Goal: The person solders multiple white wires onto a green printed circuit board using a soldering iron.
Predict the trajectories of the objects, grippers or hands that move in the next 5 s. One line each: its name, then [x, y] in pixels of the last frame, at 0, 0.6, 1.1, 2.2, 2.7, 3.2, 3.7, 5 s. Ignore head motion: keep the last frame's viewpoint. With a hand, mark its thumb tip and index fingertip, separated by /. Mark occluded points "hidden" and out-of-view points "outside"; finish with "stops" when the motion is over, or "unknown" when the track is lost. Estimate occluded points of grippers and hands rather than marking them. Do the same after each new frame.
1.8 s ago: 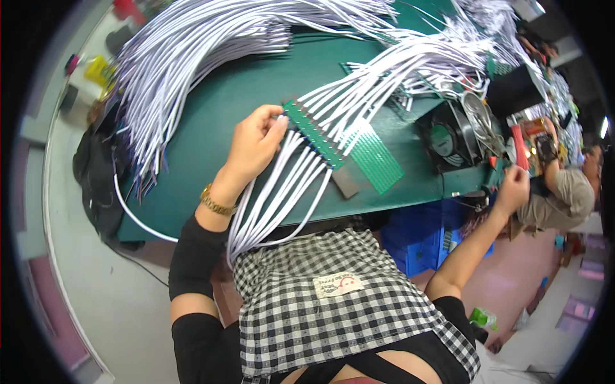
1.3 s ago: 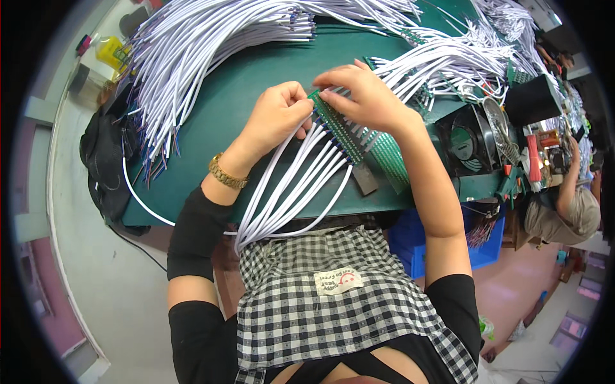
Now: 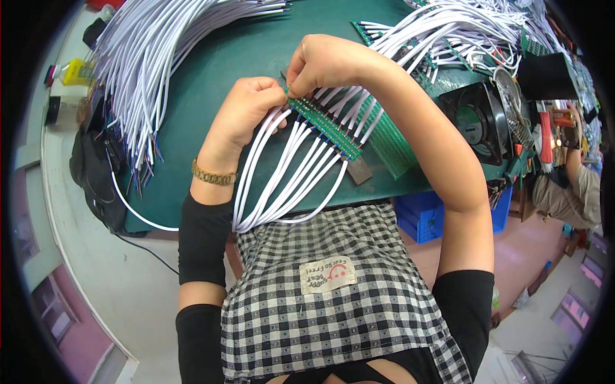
bunch of four white wires on a board strip: [265, 161] [266, 163] [265, 166] [272, 167] [269, 170] [269, 163] [274, 167] [279, 165]
left hand: [287, 95]/[285, 104] [287, 97]/[286, 105] [291, 106]/[294, 123] [299, 106]/[298, 117] [305, 97]/[300, 111] [298, 103]/[296, 116] [302, 109]/[304, 113] [299, 109]/[304, 115]
right hand: [297, 96]/[299, 92] [303, 95]/[306, 91] [309, 105]/[311, 96] [313, 105]/[314, 95] [312, 97]/[314, 88] [314, 103]/[313, 95] [317, 101]/[303, 88] [311, 111]/[312, 102]

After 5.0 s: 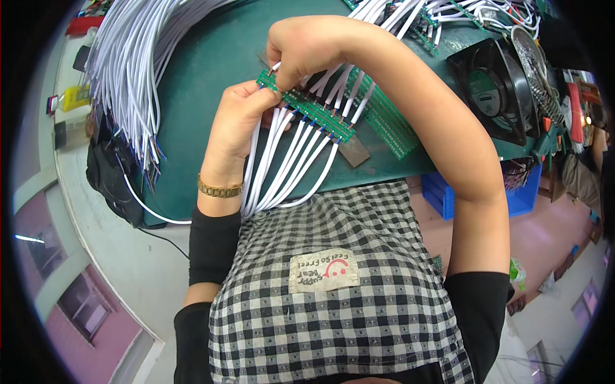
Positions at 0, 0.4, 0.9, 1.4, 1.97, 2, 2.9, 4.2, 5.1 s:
green circuit board with white wires: [322, 117] [319, 123] [320, 118] [324, 124] [316, 140] [317, 140] [309, 158] [352, 104] [352, 104]
small green circuit board with four white wires: [276, 84] [281, 102] [270, 92] [270, 92] [264, 97] [264, 96] [255, 113] [294, 141] [294, 141]
bunch of four white wires on a board strip: [264, 154] [256, 161] [250, 165] [250, 167] [248, 160] [249, 160] [235, 176] [238, 212] outside
bunch of six white wires on a board strip: [298, 165] [291, 170] [290, 170] [289, 173] [283, 177] [283, 177] [275, 192] [309, 174] [309, 174]
left hand: [278, 91]/[285, 96] [273, 96]/[279, 103] [266, 111]/[282, 112] [283, 111]/[289, 121] [278, 115]/[287, 118] [277, 115]/[286, 117] [263, 125]/[273, 135] [244, 197]/[254, 188] [298, 166]/[308, 150]
right hand: [286, 93]/[291, 81] [280, 89]/[279, 74] [320, 80]/[312, 56] [347, 107]/[336, 91] [325, 101]/[297, 85] [324, 104]/[295, 86] [312, 145]/[300, 116] [284, 185]/[264, 146] unknown

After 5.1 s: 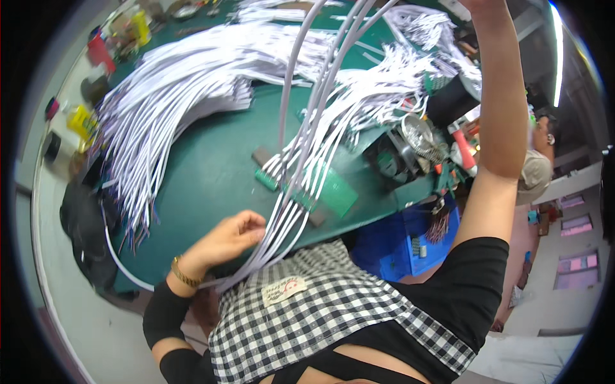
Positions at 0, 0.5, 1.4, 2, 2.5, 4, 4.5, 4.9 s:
green circuit board with white wires: [300, 198] [300, 230] [300, 239] [302, 237] [296, 236] [296, 247] stops
bunch of four white wires on a board strip: [322, 72] [454, 53] [521, 15] [469, 18] [474, 59] hidden hidden hidden
bunch of six white wires on a board strip: [274, 240] [283, 259] [280, 266] [288, 262] [284, 255] [280, 269] [273, 269] [274, 268]
left hand: [262, 233]/[266, 224] [290, 247]/[302, 245] [292, 261]/[299, 256] [296, 263]/[302, 252] [291, 259]/[292, 250] [277, 238]/[286, 240] [272, 238]/[275, 244] [273, 232]/[277, 242]
right hand: outside [473, 16]/[472, 8] [503, 2]/[498, 8] unknown

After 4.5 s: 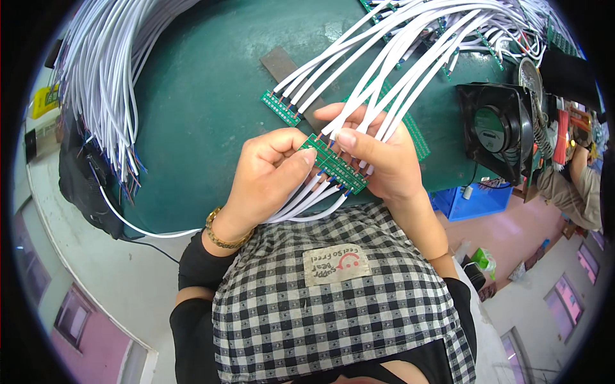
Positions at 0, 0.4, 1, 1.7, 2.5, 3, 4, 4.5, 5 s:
green circuit board with white wires: [335, 165] [341, 159] [340, 154] [340, 157] [347, 158] [349, 163] [351, 176] [337, 185] [343, 191]
bunch of six white wires on a board strip: [307, 199] [310, 195] [306, 191] [302, 190] [306, 193] [303, 197] [318, 207] [313, 215] [319, 221]
left hand: [311, 154]/[315, 164] [314, 144]/[318, 158] [312, 138]/[322, 153] [312, 136]/[309, 159] [323, 130]/[322, 151] [326, 132]/[323, 152] [333, 171]/[335, 170] [319, 187]/[318, 177] [325, 193]/[323, 183]
right hand: [343, 137]/[323, 119] [337, 130]/[328, 121] [331, 127]/[326, 113] [328, 132]/[327, 114] [334, 127]/[334, 115] [340, 131]/[333, 120] [341, 158]/[340, 155] [331, 164]/[325, 159] [338, 170]/[332, 163]

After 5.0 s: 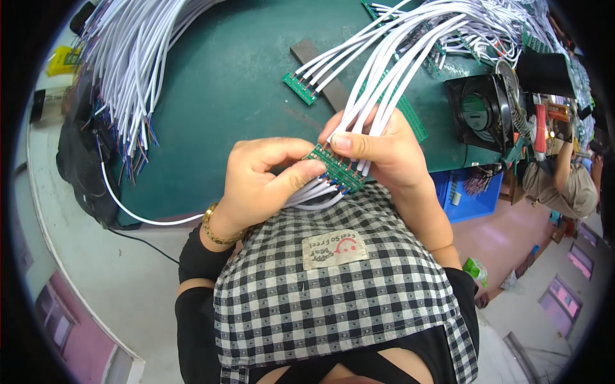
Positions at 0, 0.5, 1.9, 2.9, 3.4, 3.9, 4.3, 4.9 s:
green circuit board with white wires: [336, 167] [332, 158] [337, 137] [344, 190] stops
bunch of six white wires on a board strip: [313, 195] [304, 187] [219, 211] hidden hidden hidden hidden hidden
left hand: [319, 167]/[318, 159] [318, 193]/[318, 180] [228, 229]/[252, 216] [305, 125]/[304, 84] [318, 127]/[322, 125] [324, 147]/[340, 141] [355, 206]/[389, 153] outside
right hand: [333, 139]/[327, 138] [339, 122]/[325, 119] [324, 109]/[330, 99] unknown

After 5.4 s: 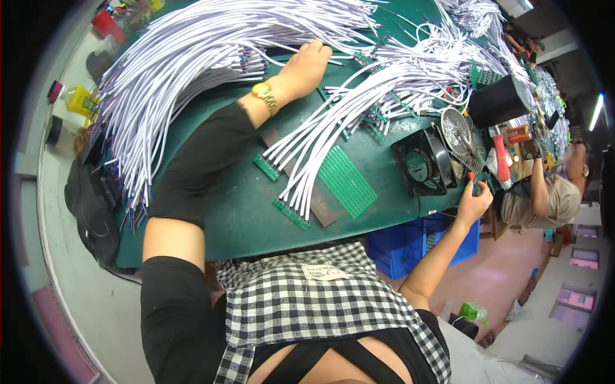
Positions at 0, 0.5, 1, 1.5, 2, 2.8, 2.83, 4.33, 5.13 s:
green soldering gun: [480, 179] [480, 179] [480, 179] [480, 179] [480, 179] [480, 179] [480, 179] [453, 247] [357, 245]
single white wire with blue tip: [264, 51] [252, 158] [234, 190] [228, 214] [220, 213] [193, 213] [194, 213] [188, 195] [189, 202]
left hand: [322, 65]/[328, 59] [287, 239]/[301, 229] [280, 264]/[285, 252] [286, 250]/[292, 246] [292, 253]/[294, 252] [274, 212]/[270, 206] [277, 208]/[272, 202] [267, 191]/[266, 188] [277, 199]/[274, 199]
right hand: [473, 182]/[480, 183] [403, 249]/[401, 229] [302, 255]/[294, 250] [308, 241]/[297, 233] [309, 236]/[294, 245] [479, 179]/[484, 183] [478, 177]/[484, 182] [440, 239]/[452, 225] [336, 259]/[337, 259]

